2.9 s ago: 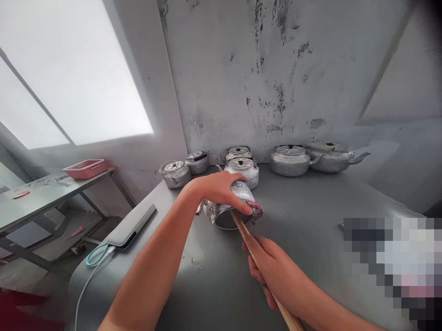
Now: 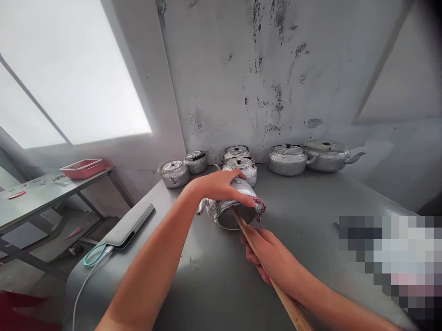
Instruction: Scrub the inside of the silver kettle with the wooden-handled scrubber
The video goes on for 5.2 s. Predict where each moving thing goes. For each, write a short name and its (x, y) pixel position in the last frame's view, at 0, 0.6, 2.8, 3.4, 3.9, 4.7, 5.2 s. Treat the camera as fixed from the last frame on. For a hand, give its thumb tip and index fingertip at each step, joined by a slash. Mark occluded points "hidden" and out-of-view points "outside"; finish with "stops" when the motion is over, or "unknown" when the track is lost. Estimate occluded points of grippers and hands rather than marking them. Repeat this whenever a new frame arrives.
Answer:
wooden-handled scrubber: (264, 262) (265, 263) (271, 270) (270, 269) (270, 270) (267, 258) (268, 263)
left hand: (256, 205)/(247, 180) (254, 210)/(249, 182) (268, 232)/(265, 192) (268, 229)/(259, 189) (268, 226)/(258, 187) (258, 211)/(249, 181) (250, 205)/(244, 180)
right hand: (243, 222)/(243, 246) (242, 224)/(244, 248) (261, 255)/(271, 285) (258, 250)/(265, 282) (256, 247)/(258, 273) (252, 244)/(270, 270) (261, 246)/(256, 247)

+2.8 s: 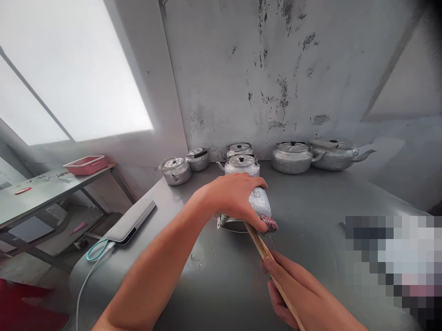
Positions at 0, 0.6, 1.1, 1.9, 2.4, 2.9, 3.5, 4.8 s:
silver kettle: (242, 207) (240, 203) (239, 202) (233, 201) (228, 201) stops
wooden-handled scrubber: (274, 269) (273, 269) (273, 269) (270, 257) (271, 263) (266, 272) stops
left hand: (272, 231)/(268, 190) (271, 228)/(263, 186) (271, 225)/(262, 185) (261, 210)/(252, 179) (253, 203)/(247, 178) stops
right hand: (264, 255)/(274, 285) (261, 249)/(267, 282) (258, 246)/(260, 273) (255, 243)/(272, 270) (263, 245)/(259, 246) (373, 216)/(373, 210) (383, 209)/(376, 220) outside/(424, 231)

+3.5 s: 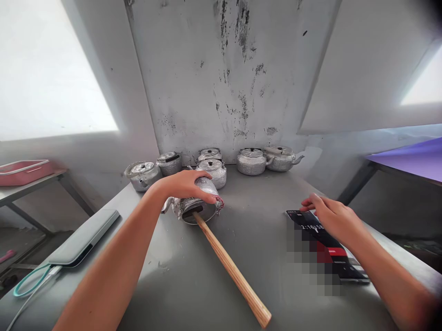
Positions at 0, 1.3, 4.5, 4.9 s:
right hand: (305, 197)/(302, 206) (337, 195)/(325, 210) (324, 222)/(309, 216) (314, 227)/(298, 220)

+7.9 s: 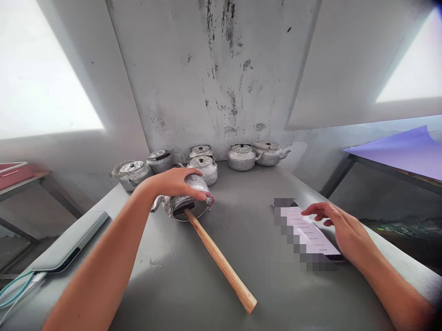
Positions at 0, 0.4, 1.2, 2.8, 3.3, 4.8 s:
left hand: (207, 196)/(203, 175) (207, 196)/(203, 175) (206, 196)/(203, 175) (206, 196)/(203, 176) (207, 198)/(204, 176) (215, 211)/(212, 180)
right hand: (325, 204)/(307, 214) (327, 204)/(312, 215) (329, 206)/(323, 232) unknown

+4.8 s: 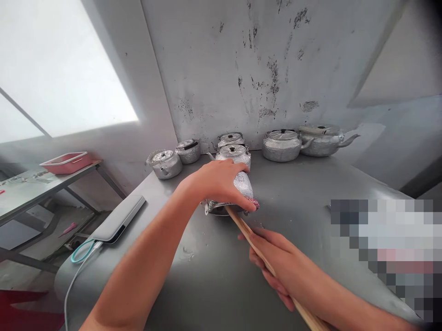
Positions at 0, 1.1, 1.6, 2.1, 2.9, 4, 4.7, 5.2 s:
silver kettle: (230, 193) (216, 189) (231, 193) (232, 192) (234, 194) (232, 193) stops
wooden-handled scrubber: (268, 262) (263, 254) (267, 255) (263, 259) (263, 261) (263, 252) (257, 255) (256, 254)
left hand: (259, 210)/(250, 173) (233, 197)/(228, 164) (254, 206)/(249, 167) (243, 202)/(244, 170) (261, 205)/(246, 170) (259, 197)/(243, 169) (259, 194)/(242, 167) (255, 192)/(240, 168)
right hand: (247, 232)/(243, 242) (246, 226)/(246, 238) (247, 224)/(246, 242) (249, 233)/(247, 250) (250, 232)/(246, 249) (247, 227)/(245, 244) (236, 216)/(238, 234) (237, 214)/(233, 231)

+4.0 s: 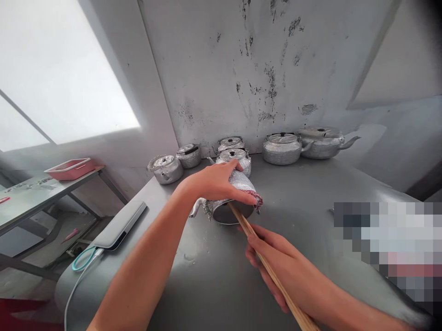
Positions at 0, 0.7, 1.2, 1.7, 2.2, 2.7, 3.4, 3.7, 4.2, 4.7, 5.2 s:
wooden-handled scrubber: (264, 259) (258, 262) (257, 261) (252, 260) (259, 260) (262, 262) (262, 259) (259, 261) (256, 260) (258, 266) (258, 264)
left hand: (258, 202)/(242, 173) (258, 200)/(241, 172) (254, 197)/(239, 172) (255, 198)/(239, 171) (256, 197)/(239, 172) (254, 197)/(240, 171) (260, 200)/(242, 173) (248, 199)/(234, 172) (253, 199)/(241, 172) (253, 202)/(246, 174) (252, 203)/(246, 175)
right hand: (247, 232)/(246, 250) (236, 222)/(239, 240) (237, 219)/(233, 237) (236, 221)/(232, 241) (238, 220)/(235, 240) (240, 220)/(238, 240) (246, 228)/(243, 238) (242, 228)/(237, 239) (241, 229)/(235, 244) (240, 230)/(236, 248) (242, 228)/(240, 247)

